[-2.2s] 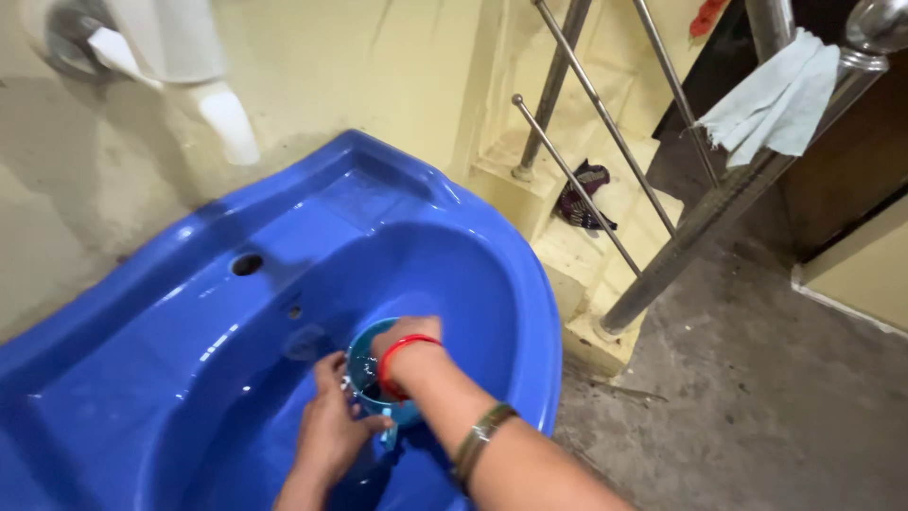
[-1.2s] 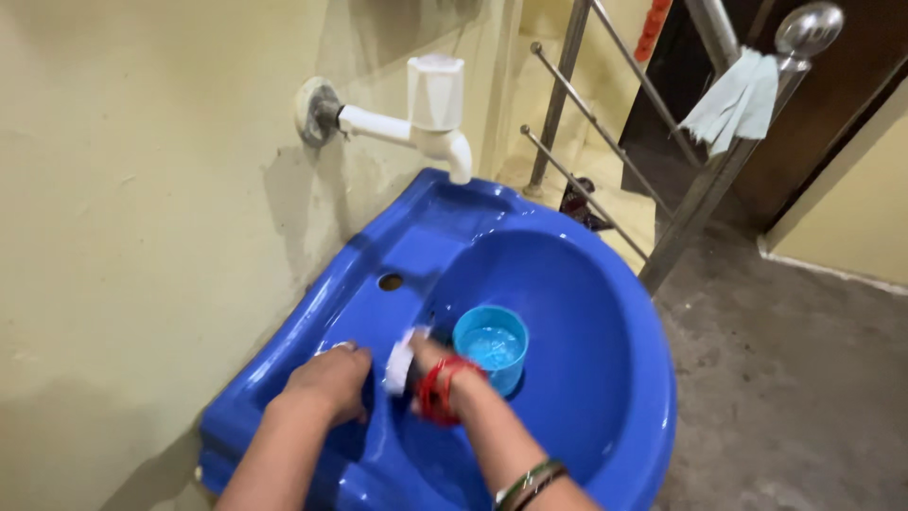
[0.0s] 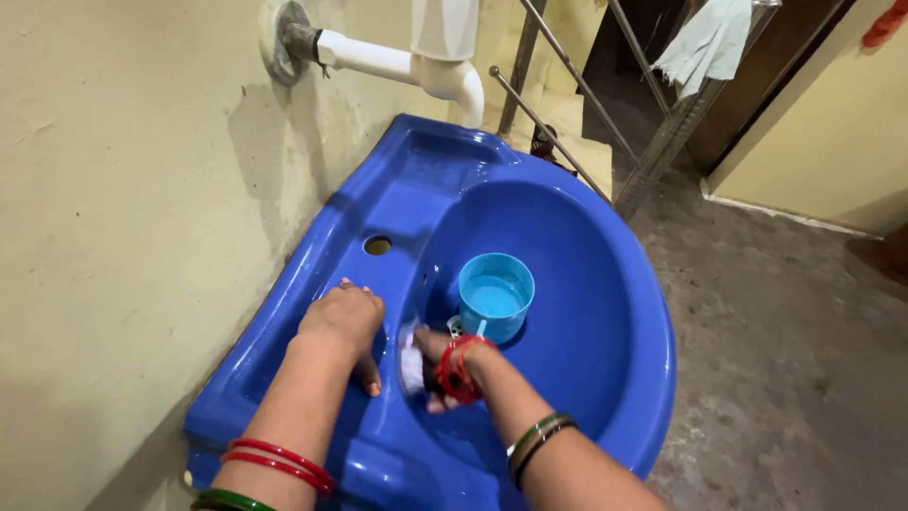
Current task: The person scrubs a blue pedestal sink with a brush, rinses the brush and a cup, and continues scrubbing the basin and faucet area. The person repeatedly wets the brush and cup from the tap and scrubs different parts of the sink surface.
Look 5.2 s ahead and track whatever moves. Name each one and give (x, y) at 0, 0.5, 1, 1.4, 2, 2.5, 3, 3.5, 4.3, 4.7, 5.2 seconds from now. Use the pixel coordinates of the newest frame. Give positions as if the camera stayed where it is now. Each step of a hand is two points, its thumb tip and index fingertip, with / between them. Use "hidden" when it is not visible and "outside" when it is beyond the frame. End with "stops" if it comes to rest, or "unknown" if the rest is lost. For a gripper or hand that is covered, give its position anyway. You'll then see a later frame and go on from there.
black scrub brush with white bristles: (421, 363) (418, 370) (420, 362) (483, 417) (501, 430) (440, 414) (536, 409) (449, 414) (349, 398) (282, 374) (332, 371)
left hand: (364, 393)/(358, 318) (363, 404)/(358, 294) (370, 401)/(349, 300) (394, 410)/(348, 312) (402, 427)/(321, 377) (363, 435)/(331, 375) (377, 476)/(346, 391) (350, 452)/(364, 398) (325, 435)/(269, 394) (364, 465)/(249, 400) (368, 454)/(232, 404)
right hand: (414, 333)/(419, 369) (409, 351)/(423, 380) (414, 345)/(424, 378) (459, 426)/(495, 418) (488, 457)/(479, 391) (412, 482)/(418, 387) (516, 474)/(514, 378) (412, 495)/(431, 384) (337, 453)/(345, 350) (251, 379)/(263, 329) (317, 384)/(307, 341)

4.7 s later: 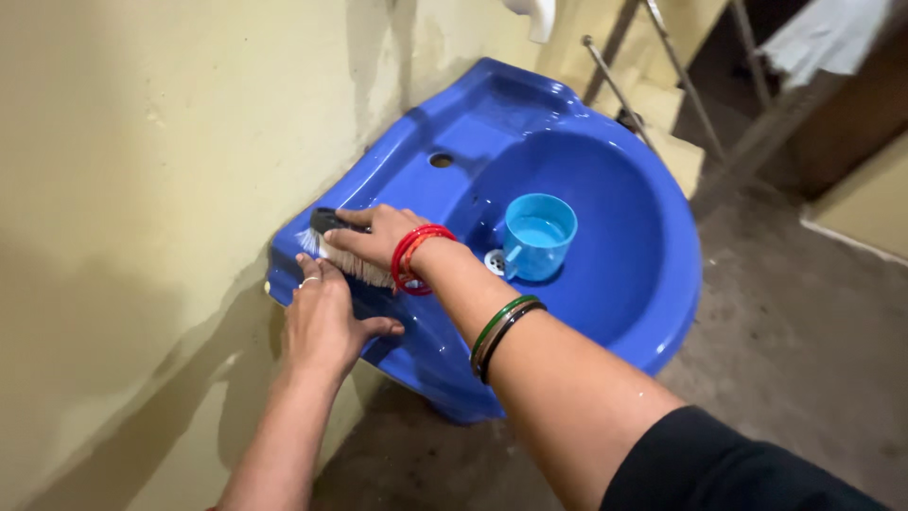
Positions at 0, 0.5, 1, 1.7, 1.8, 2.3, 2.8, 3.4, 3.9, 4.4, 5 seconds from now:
black scrub brush with white bristles: (348, 248) (386, 256) (368, 244) (359, 239) (357, 239) (383, 213) (320, 251) (286, 263) (357, 342) (352, 351) (341, 324)
left hand: (396, 333)/(320, 261) (401, 327)/(307, 262) (402, 334)/(309, 274) (404, 337)/(307, 271) (402, 335)/(308, 270) (399, 333)/(305, 281) (277, 316)/(294, 312) (163, 356)/(243, 341) (207, 298)/(266, 299) (222, 302)/(264, 306) (238, 310)/(273, 308)
right hand: (327, 239)/(339, 213) (374, 258)/(370, 231) (373, 279)/(349, 229) (361, 266)/(343, 217) (366, 270)/(338, 223) (380, 252)/(359, 203) (329, 278)/(293, 229) (283, 298)/(284, 288) (407, 369)/(351, 374) (421, 368)/(350, 376) (405, 346)/(331, 345)

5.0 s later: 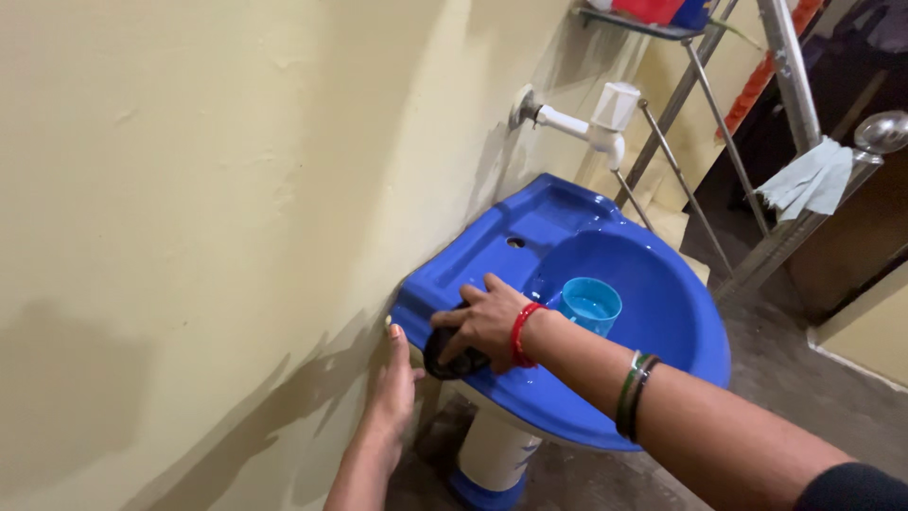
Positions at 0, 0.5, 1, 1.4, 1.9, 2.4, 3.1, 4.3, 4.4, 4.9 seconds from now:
black scrub brush with white bristles: (457, 349) (529, 407) (599, 401) (565, 404) (579, 399) (624, 392) (609, 375) (511, 349) (492, 335) (500, 331)
left hand: (397, 328)/(393, 341) (482, 339)/(478, 355) (491, 435)/(488, 396) (513, 431)/(509, 406) (535, 425)/(522, 395) (586, 454)/(540, 385) (572, 457)/(540, 389) (470, 365)/(432, 316) (464, 363)/(424, 318) (458, 373)/(420, 314)
right hand: (503, 369)/(447, 365) (580, 429)/(517, 421) (628, 440)/(573, 394) (573, 455)/(552, 386) (582, 452)/(570, 380) (620, 441)/(612, 374) (608, 423)/(593, 359) (493, 353)/(504, 317) (483, 358)/(483, 315) (533, 360)/(476, 328)

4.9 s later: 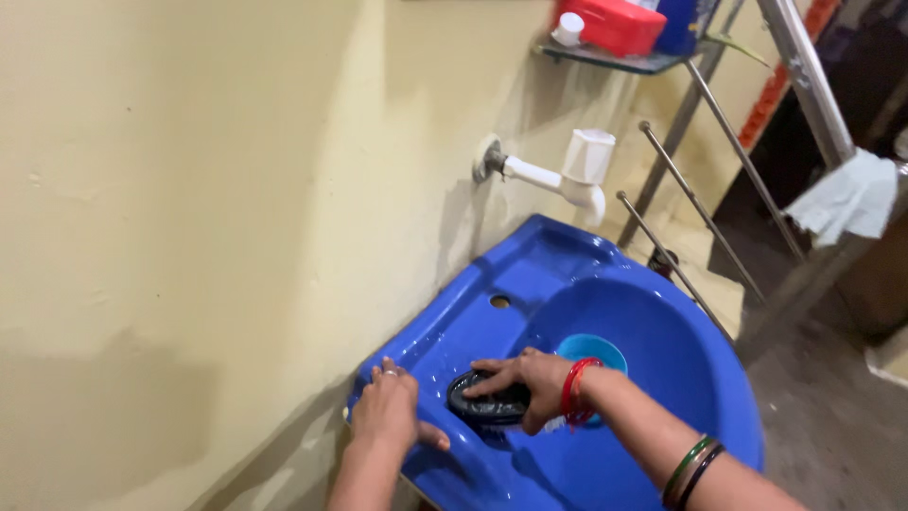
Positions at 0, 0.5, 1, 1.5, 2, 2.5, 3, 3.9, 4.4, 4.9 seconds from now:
black scrub brush with white bristles: (490, 400) (457, 359) (452, 359) (478, 385) (475, 383) (499, 410) (482, 393) (481, 405) (458, 343) (420, 339)
left hand: (443, 451)/(402, 376) (443, 455)/(400, 374) (443, 450)/(402, 378) (447, 453)/(407, 381) (453, 451)/(408, 379) (451, 452)/(411, 380) (443, 442)/(419, 376) (455, 457)/(427, 391) (444, 477)/(399, 362) (432, 476)/(402, 364)
right hand: (530, 436)/(462, 398) (475, 404)/(440, 344) (481, 396)/(426, 353) (529, 405)/(456, 386) (511, 413)/(446, 378) (536, 449)/(472, 395) (510, 442)/(466, 375) (474, 409)/(473, 375) (453, 373)/(445, 332) (429, 381)/(409, 333)

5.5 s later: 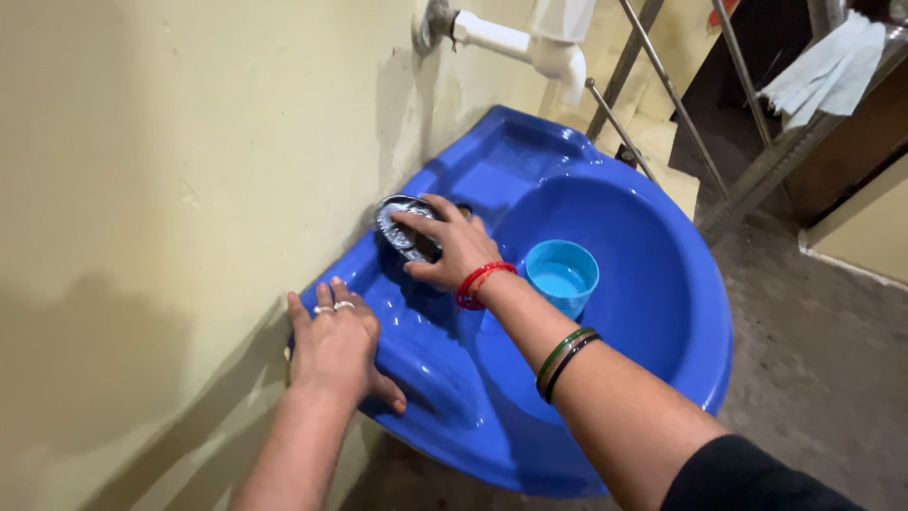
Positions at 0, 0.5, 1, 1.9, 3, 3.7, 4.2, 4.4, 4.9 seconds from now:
black scrub brush with white bristles: (417, 233) (404, 271) (440, 325) (513, 390) (643, 391) (638, 378) (620, 377) (656, 330) (626, 361)
left hand: (397, 416)/(345, 290) (398, 423)/(351, 281) (419, 431)/(377, 298) (482, 470)/(465, 369) (510, 417)/(503, 377) (550, 452)/(521, 418) (569, 438)/(547, 402) (588, 431)/(562, 389) (549, 389)/(527, 350)
right hand: (412, 274)/(393, 215) (405, 317)/(389, 242) (470, 367)/(400, 306) (516, 447)/(503, 337) (632, 447)/(623, 357) (626, 426)/(615, 353) (629, 420)/(593, 361) (664, 365)/(636, 319) (647, 375)/(630, 357)

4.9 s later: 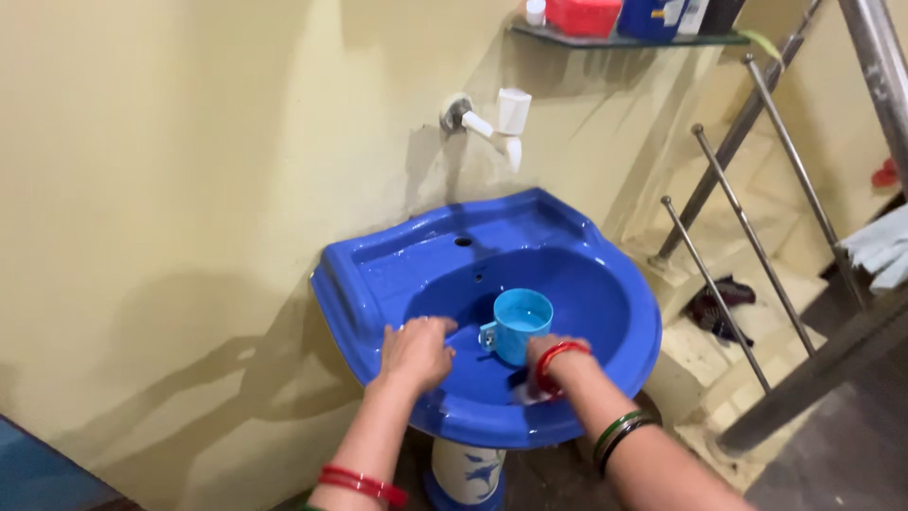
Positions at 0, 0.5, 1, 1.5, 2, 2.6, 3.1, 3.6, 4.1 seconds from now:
black scrub brush with white bristles: (536, 386) (493, 402) (462, 385) (470, 401) (513, 401) (568, 378) (610, 362) (565, 389) (537, 378)
left hand: (449, 353)/(451, 327) (432, 327)/(445, 311) (428, 321)/(450, 313) (447, 325)/(467, 320) (515, 375)/(508, 362) (487, 412)/(493, 402) (495, 412)/(502, 414) (513, 435)/(501, 399) (518, 411)/(504, 374)
right hand: (543, 400)/(545, 390) (485, 408)/(507, 395) (452, 378)/(476, 391) (457, 400)/(480, 386) (506, 410)/(510, 374) (567, 420)/(554, 349) (610, 405)/(594, 338) (568, 432)/(554, 359) (533, 428)/(531, 357)

